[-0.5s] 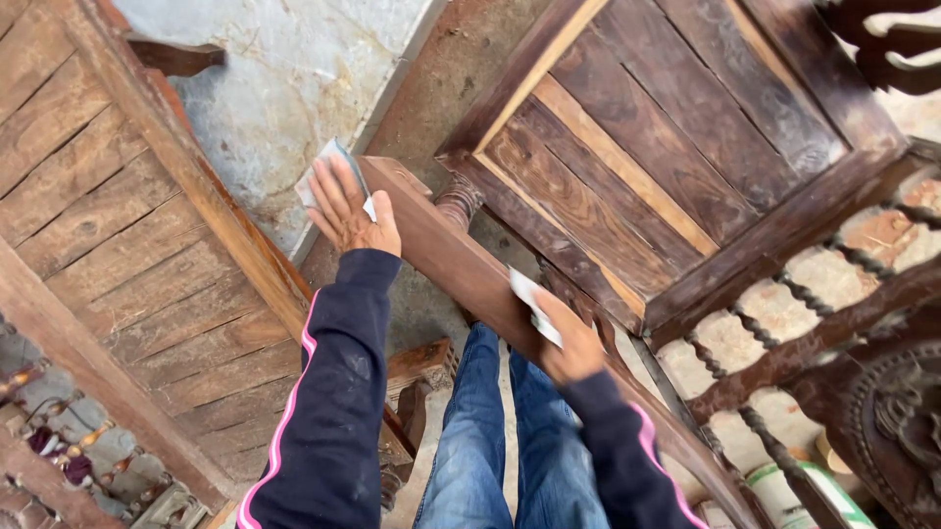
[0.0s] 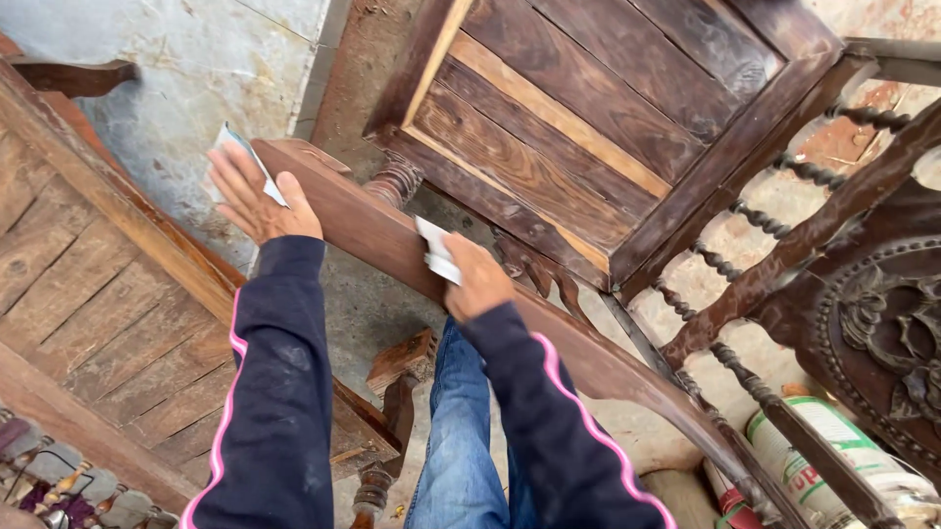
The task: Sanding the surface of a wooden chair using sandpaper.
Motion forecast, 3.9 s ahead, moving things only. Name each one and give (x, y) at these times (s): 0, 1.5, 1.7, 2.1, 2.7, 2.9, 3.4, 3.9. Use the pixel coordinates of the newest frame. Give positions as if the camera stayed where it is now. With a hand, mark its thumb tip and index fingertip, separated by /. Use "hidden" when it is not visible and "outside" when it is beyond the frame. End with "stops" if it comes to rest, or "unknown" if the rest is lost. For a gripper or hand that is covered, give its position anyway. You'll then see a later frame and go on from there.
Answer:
flat grey-white sandpaper piece: (243, 165) (261, 175) (261, 177) (234, 170) (222, 164) (219, 163) (225, 169) (341, 228)
folded white sandpaper piece: (435, 248) (584, 323) (464, 252) (393, 207) (265, 132) (354, 192) (471, 269) (475, 281)
left hand: (287, 170)/(230, 145) (310, 176)/(255, 152) (313, 179)/(257, 155) (288, 175)/(232, 151) (281, 173)/(224, 149) (278, 170)/(221, 145) (284, 173)/(228, 148) (405, 243)/(354, 215)
right hand: (470, 276)/(459, 243) (593, 344)/(592, 314) (486, 266)/(475, 241) (410, 228)/(390, 199) (307, 165)/(285, 137) (375, 209)/(346, 180) (491, 294)/(470, 260) (503, 307)/(488, 287)

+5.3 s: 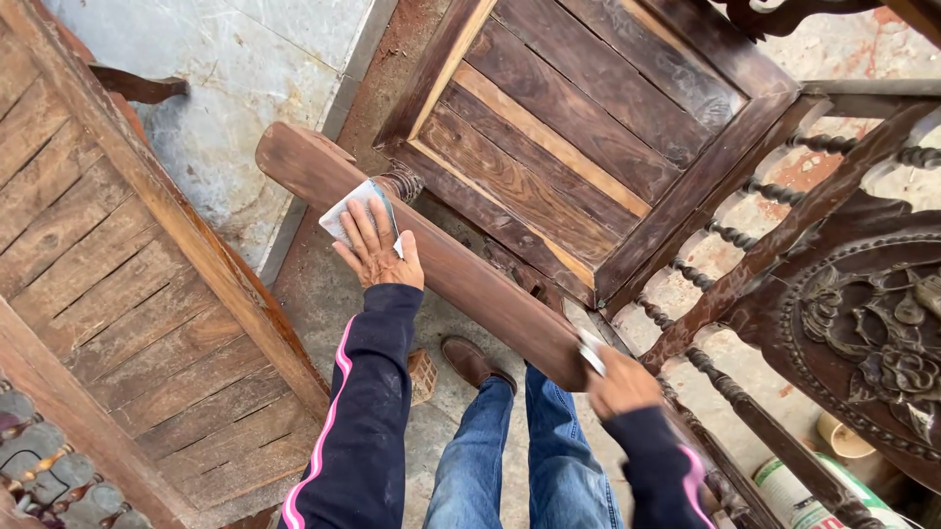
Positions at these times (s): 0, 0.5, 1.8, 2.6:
flat grey-white sandpaper piece: (360, 216) (351, 210) (342, 202) (350, 201)
folded white sandpaper piece: (591, 351) (544, 301) (326, 132) (561, 308)
left hand: (408, 232)/(373, 201) (400, 226)/(364, 197) (395, 217)/(346, 184) (403, 218)/(358, 189)
right hand: (590, 375)/(592, 363) (550, 321)/(541, 297) (350, 149)/(357, 157) (572, 329)/(556, 303)

